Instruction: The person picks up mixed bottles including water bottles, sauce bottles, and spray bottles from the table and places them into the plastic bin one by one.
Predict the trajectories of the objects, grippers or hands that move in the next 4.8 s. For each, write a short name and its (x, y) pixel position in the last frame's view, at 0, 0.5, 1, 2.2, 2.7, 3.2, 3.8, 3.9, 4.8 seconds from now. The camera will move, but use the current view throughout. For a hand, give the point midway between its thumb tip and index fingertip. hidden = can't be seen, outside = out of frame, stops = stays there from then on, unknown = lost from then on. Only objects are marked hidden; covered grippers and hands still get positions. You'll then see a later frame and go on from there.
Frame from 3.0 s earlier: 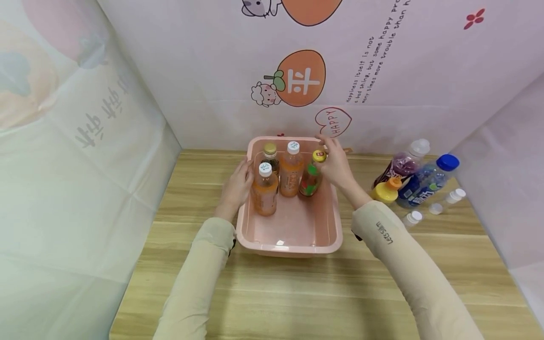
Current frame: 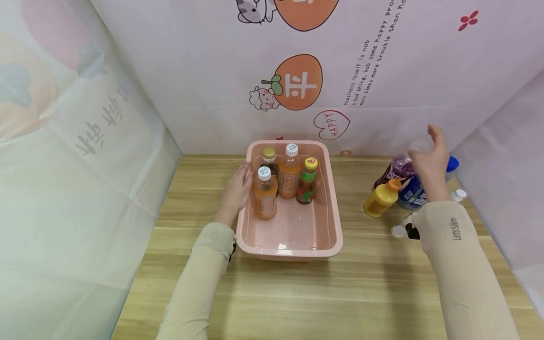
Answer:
purple drink bottle: (399, 169) (399, 169) (398, 168) (404, 164) (405, 145) (386, 143) (342, 153) (338, 156) (297, 182)
right hand: (427, 137) (426, 143) (423, 143) (439, 141) (453, 117) (429, 101) (375, 104) (367, 106) (304, 141)

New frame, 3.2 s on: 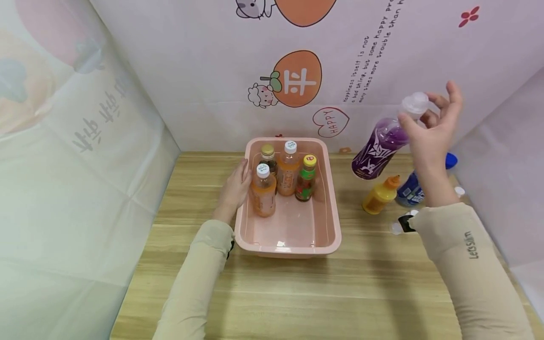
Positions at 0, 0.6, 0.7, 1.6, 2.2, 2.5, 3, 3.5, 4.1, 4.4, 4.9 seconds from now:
purple drink bottle: (385, 141) (341, 151) (337, 154) (295, 180) (291, 185) stops
right hand: (429, 98) (375, 101) (367, 103) (303, 139) (295, 151) (293, 155) (294, 159) (295, 160) (305, 147) (322, 136) (362, 120)

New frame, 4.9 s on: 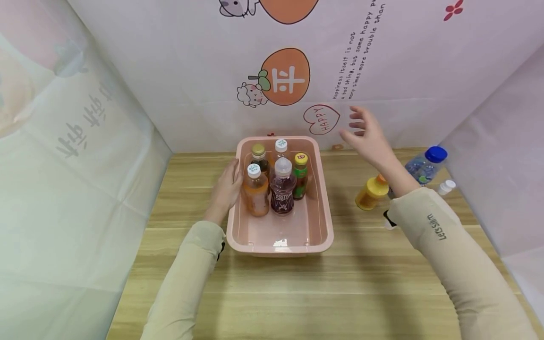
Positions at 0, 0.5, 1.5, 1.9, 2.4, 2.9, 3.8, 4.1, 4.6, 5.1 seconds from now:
blue-capped water bottle: (422, 171) (422, 171) (422, 171) (422, 171) (422, 171) (411, 175) (409, 176) (411, 167) (410, 150) (395, 135)
right hand: (350, 117) (393, 103) (435, 120) (445, 130) (449, 136) (447, 143) (451, 145) (457, 136) (464, 114) (451, 91)

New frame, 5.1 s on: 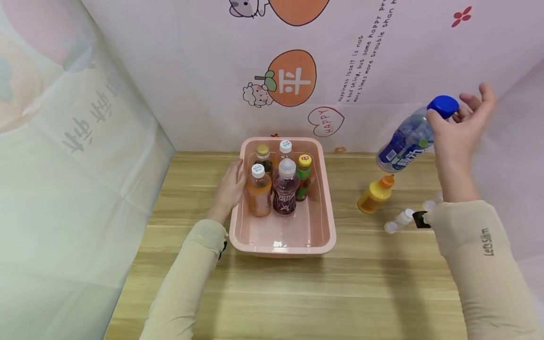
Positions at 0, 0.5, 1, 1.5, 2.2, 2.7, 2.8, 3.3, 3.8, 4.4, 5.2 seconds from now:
blue-capped water bottle: (411, 139) (391, 137) (354, 152) (322, 169) (286, 193) (271, 206) (269, 208) (261, 214) stops
right hand: (458, 97) (431, 89) (382, 100) (337, 117) (286, 155) (267, 176) (264, 179) (259, 190) stops

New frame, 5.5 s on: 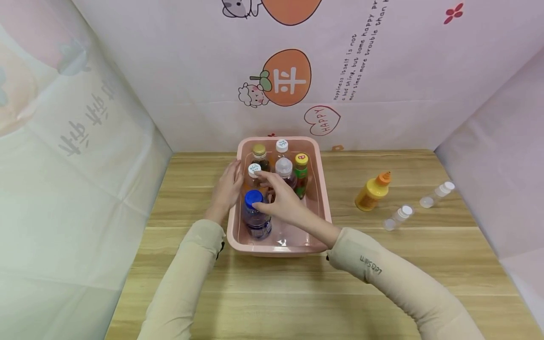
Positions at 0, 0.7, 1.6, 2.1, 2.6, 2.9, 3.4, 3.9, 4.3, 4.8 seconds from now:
right hand: (260, 188) (299, 158) (363, 134) (388, 145) (396, 156) (394, 163) (390, 173) stops

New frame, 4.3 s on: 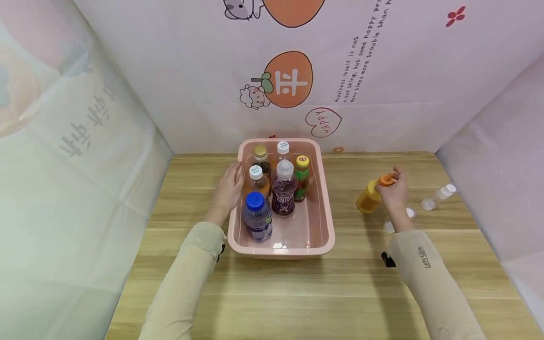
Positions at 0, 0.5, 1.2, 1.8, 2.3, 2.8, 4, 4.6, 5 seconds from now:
yellow squeeze bottle with orange nozzle: (372, 195) (373, 195) (370, 194) (368, 177) (360, 167) (339, 169) (287, 205) (282, 216) (282, 218)
right hand: (392, 178) (392, 178) (390, 174) (390, 151) (391, 136) (364, 135) (291, 184) (284, 200) (283, 202)

